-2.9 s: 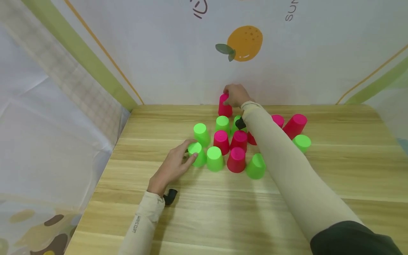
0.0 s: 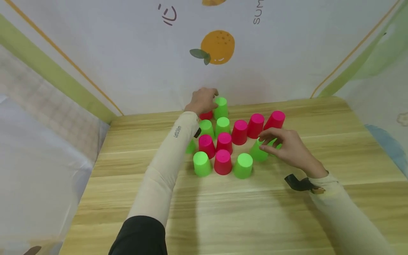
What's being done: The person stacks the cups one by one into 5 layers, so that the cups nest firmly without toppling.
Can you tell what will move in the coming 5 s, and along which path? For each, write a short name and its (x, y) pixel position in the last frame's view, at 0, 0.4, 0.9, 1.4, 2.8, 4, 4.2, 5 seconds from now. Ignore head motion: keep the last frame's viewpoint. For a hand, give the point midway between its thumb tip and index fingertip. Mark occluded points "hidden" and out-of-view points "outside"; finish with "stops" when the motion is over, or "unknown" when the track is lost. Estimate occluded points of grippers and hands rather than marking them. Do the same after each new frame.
green plastic cup: (259, 150) (259, 148) (256, 149) (254, 151) (243, 116) (235, 105) stops
green plastic cup: (191, 147) (191, 147) (191, 147) (182, 144) (182, 145) (182, 143) (181, 143) hidden
left hand: (215, 100) (201, 98) (178, 123) (178, 135) (182, 134) stops
right hand: (256, 143) (257, 142) (255, 144) (251, 145) (239, 107) (232, 96) stops

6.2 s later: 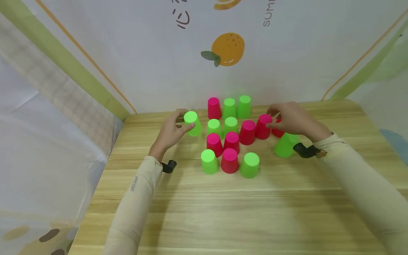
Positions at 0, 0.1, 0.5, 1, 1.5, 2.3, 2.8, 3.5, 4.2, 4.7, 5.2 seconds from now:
green plastic cup: (193, 124) (194, 118) (220, 102) (252, 99) (257, 108) (258, 109) (260, 110) (260, 107) stops
green plastic cup: (286, 145) (286, 145) (286, 145) (289, 144) (290, 146) (290, 145) (290, 146) (289, 144) (292, 126) (286, 99) (281, 101)
left hand: (189, 118) (191, 112) (217, 95) (250, 93) (256, 102) (254, 101) (262, 107) (255, 102) (213, 107) (208, 121) (210, 125)
right hand: (265, 121) (270, 123) (281, 131) (285, 139) (285, 142) (283, 141) (283, 142) (285, 139) (288, 120) (283, 92) (278, 95)

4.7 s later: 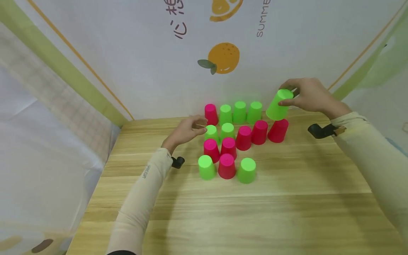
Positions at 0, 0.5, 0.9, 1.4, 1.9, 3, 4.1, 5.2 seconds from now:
green plastic cup: (280, 105) (274, 106) (270, 110) (269, 111) (271, 111) stops
green plastic cup: (212, 134) (210, 133) (211, 133) (211, 132) (210, 116) (219, 99) stops
pink plastic cup: (278, 130) (278, 130) (278, 130) (278, 130) (278, 130) (280, 130) (280, 128) (265, 103)
left hand: (205, 126) (207, 130) (208, 131) (208, 130) (207, 112) (212, 93) (208, 100) (207, 143)
right hand: (277, 98) (273, 100) (270, 105) (269, 106) (274, 107) (278, 123) (277, 120) (260, 96)

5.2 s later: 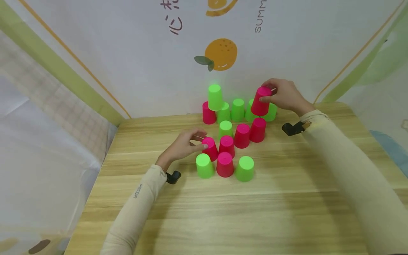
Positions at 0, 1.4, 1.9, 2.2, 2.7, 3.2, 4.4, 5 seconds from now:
pink plastic cup: (261, 101) (230, 96) (236, 98) stops
pink plastic cup: (210, 148) (208, 148) (205, 137) (208, 127) (236, 107) (251, 92) stops
left hand: (204, 141) (205, 146) (202, 133) (206, 123) (235, 99) (251, 86) (248, 87) (243, 84)
right hand: (258, 94) (230, 88) (238, 90) (251, 97) (261, 115) (262, 121) (258, 127) (255, 125)

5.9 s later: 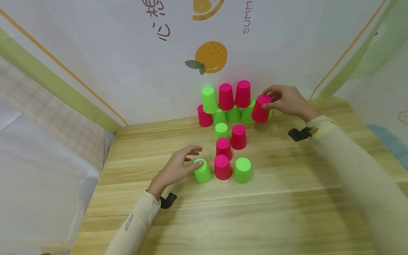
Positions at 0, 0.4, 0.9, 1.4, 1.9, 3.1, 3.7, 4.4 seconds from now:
pink plastic cup: (261, 108) (263, 93) (261, 93) stops
green plastic cup: (202, 170) (201, 170) (201, 169) (197, 142) (202, 118) (213, 79) stops
left hand: (200, 155) (199, 167) (198, 167) (195, 139) (199, 112) (209, 71) (210, 70) (199, 85)
right hand: (260, 101) (261, 84) (259, 83) (261, 84) (264, 92) (237, 164) (238, 170) (239, 163)

